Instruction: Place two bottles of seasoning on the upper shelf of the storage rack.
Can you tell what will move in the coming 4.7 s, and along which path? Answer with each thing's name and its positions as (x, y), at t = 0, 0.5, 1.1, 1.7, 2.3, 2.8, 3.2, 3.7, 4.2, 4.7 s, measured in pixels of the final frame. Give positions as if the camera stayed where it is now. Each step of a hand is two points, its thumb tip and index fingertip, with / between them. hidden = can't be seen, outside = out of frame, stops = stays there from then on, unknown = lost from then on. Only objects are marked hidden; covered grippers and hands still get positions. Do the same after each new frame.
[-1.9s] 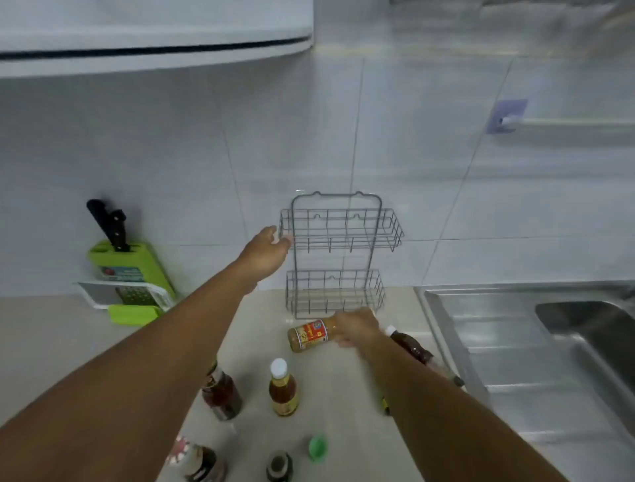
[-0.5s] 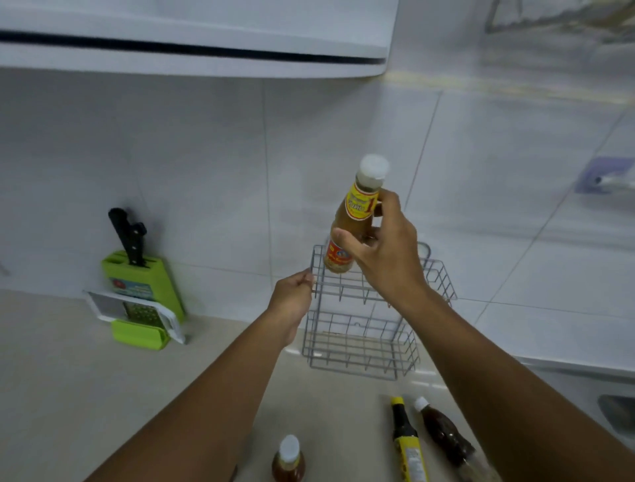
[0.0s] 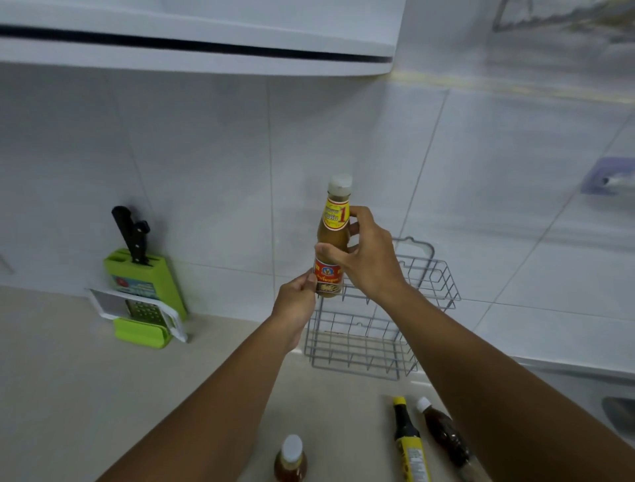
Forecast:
dark Maggi bottle with yellow cap and label: (409, 444) (409, 444) (409, 444) (412, 457) (429, 298) (390, 244) (378, 252) (364, 263) (364, 257) (364, 257)
brown fish sauce bottle with white cap: (451, 439) (451, 439) (451, 439) (455, 444) (503, 291) (418, 246) (402, 255) (390, 256) stops
left hand: (312, 274)/(319, 269) (303, 281)/(312, 298) (428, 395)/(418, 385) (430, 448)/(406, 435) (450, 292)/(433, 266) (400, 250)/(393, 220) (394, 241)/(383, 227) (368, 230)/(382, 204) (368, 242)/(385, 218) (139, 437)/(187, 392)
right hand: (319, 245)/(344, 212) (325, 262)/(345, 230) (465, 374)/(450, 367) (455, 466)/(466, 447) (487, 304)/(494, 294) (408, 266)/(420, 239) (399, 277)/(408, 241) (387, 278)/(395, 243) (384, 291)/(407, 249) (229, 407)/(223, 370)

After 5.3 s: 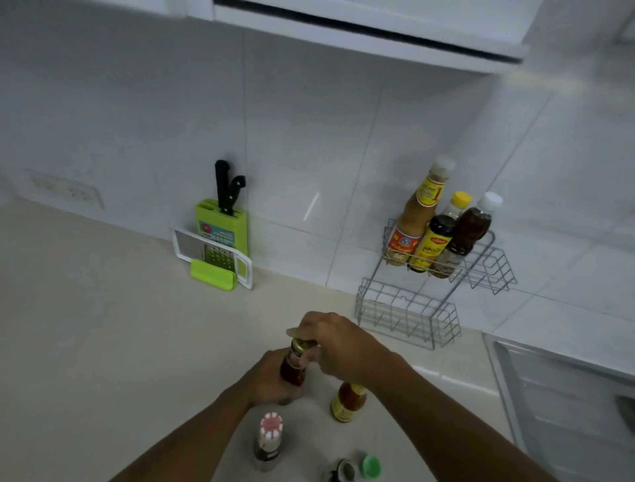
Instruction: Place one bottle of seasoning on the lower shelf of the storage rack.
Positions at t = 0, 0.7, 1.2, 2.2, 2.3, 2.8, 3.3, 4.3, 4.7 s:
red sauce bottle with gold cap: (295, 365) (320, 303) (346, 306) (408, 293) (405, 293) (384, 287) (378, 288) (389, 285) (389, 285)
left hand: (295, 399)/(300, 384) (344, 311)/(341, 295) (368, 326)/(368, 312) (345, 307)/(351, 296) (347, 307)/(350, 295) (357, 312)/(369, 310) (358, 313)/(369, 306) (339, 362)/(348, 335) (352, 418)/(351, 367)
right hand: (302, 355)/(287, 328) (349, 227)/(358, 228) (391, 231)/(391, 237) (403, 293)/(412, 297) (399, 292)/(410, 295) (379, 296)/(390, 281) (373, 287)/(386, 274) (396, 334)/(387, 308) (370, 384)/(366, 372)

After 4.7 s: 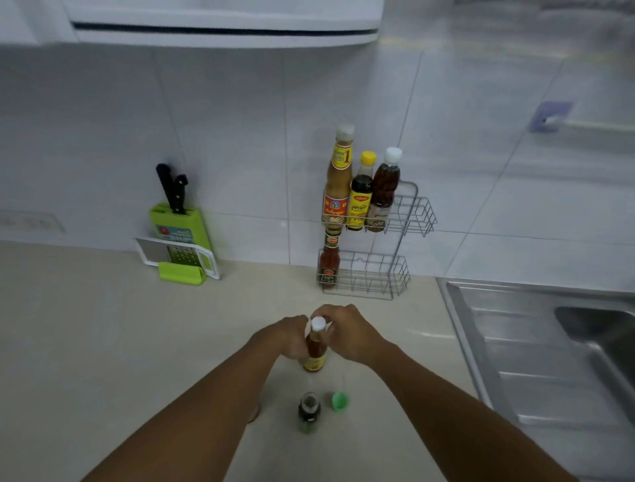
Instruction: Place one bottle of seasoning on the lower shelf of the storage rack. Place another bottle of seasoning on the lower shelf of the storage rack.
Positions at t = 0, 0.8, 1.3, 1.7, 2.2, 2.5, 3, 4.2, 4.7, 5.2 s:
small chili sauce bottle with white cap and yellow label: (316, 347) (357, 259) (364, 259) (371, 257) (359, 259) (352, 261) stops
small dark bottle with green label: (309, 412) (309, 412) hidden hidden hidden hidden hidden (308, 410) (334, 372) (344, 342)
green bottle cap: (339, 402) (339, 402) (339, 402) (339, 402) hidden hidden hidden (336, 396) (355, 356) (365, 323)
left hand: (309, 361)/(308, 323) (354, 285)/(348, 251) (363, 281)/(354, 245) (341, 288)/(331, 242) (317, 277)/(321, 269) (318, 277)/(326, 271) (315, 281)/(322, 273) (333, 435)/(323, 407) (347, 393)/(348, 367) (356, 363)/(350, 344)
right hand: (318, 329)/(315, 321) (387, 227)/(380, 244) (382, 230)/(378, 245) (371, 251)/(372, 250) (355, 265)/(364, 250) (348, 263)/(355, 255) (346, 273)/(356, 255) (336, 411)/(329, 384) (363, 362)/(336, 353) (360, 286)/(354, 320)

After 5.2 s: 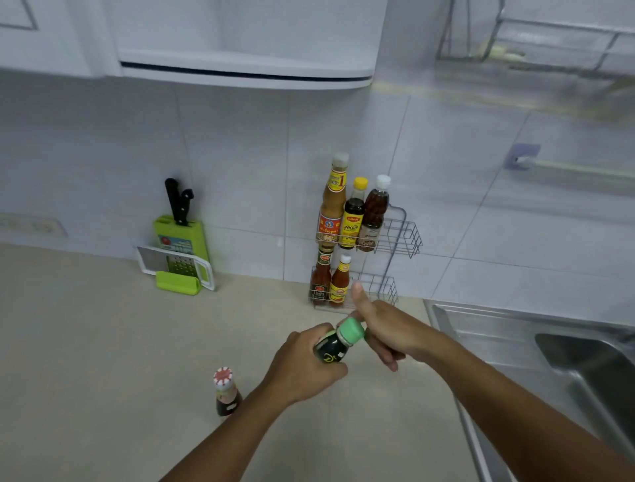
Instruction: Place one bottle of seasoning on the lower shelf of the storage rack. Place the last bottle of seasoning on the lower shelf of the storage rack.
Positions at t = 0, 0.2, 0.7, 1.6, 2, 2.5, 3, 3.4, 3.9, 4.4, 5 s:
small dark bottle with green label: (330, 349) (326, 352) (346, 352) (364, 286) (367, 277) (355, 288) stops
green bottle cap: (350, 331) (345, 327) (363, 338) (385, 269) (377, 270) (360, 276) stops
dark sauce bottle with red-and-white cap: (227, 394) (227, 394) (227, 394) (227, 394) (227, 394) (227, 394) (227, 394) (227, 394) (228, 399) (251, 380) (311, 347)
left hand: (341, 368)/(336, 351) (337, 377)/(340, 361) (355, 373)/(349, 355) (356, 314)/(342, 281) (312, 292)/(309, 278) (309, 294)/(315, 283) (294, 298)/(302, 291) (217, 326)/(232, 320) (231, 427)/(242, 401) (254, 410)/(257, 394) (310, 380)/(315, 358)
right hand: (346, 294)/(340, 328) (344, 317)/(336, 312) (359, 314)/(368, 341) (369, 271)/(369, 280) (362, 278)/(369, 273) (350, 287)/(356, 283) (352, 297)/(369, 278) (333, 314)/(331, 296) (220, 403)/(223, 388) (270, 327)/(270, 329) (341, 298)/(335, 312)

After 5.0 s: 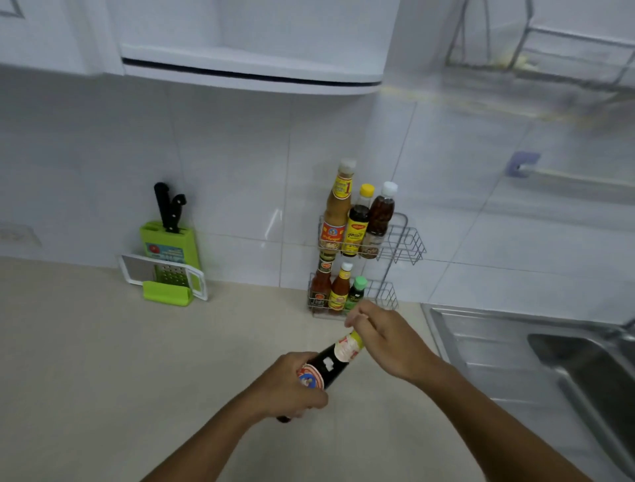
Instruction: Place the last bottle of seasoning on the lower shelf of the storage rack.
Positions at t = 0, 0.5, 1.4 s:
dark sauce bottle with red-and-white cap: (325, 367) (358, 344) (381, 290)
left hand: (326, 403)/(328, 377) (360, 368)/(347, 342) (320, 310)/(316, 291)
right hand: (357, 314)/(350, 328) (373, 316)/(373, 333) (373, 294)/(376, 286)

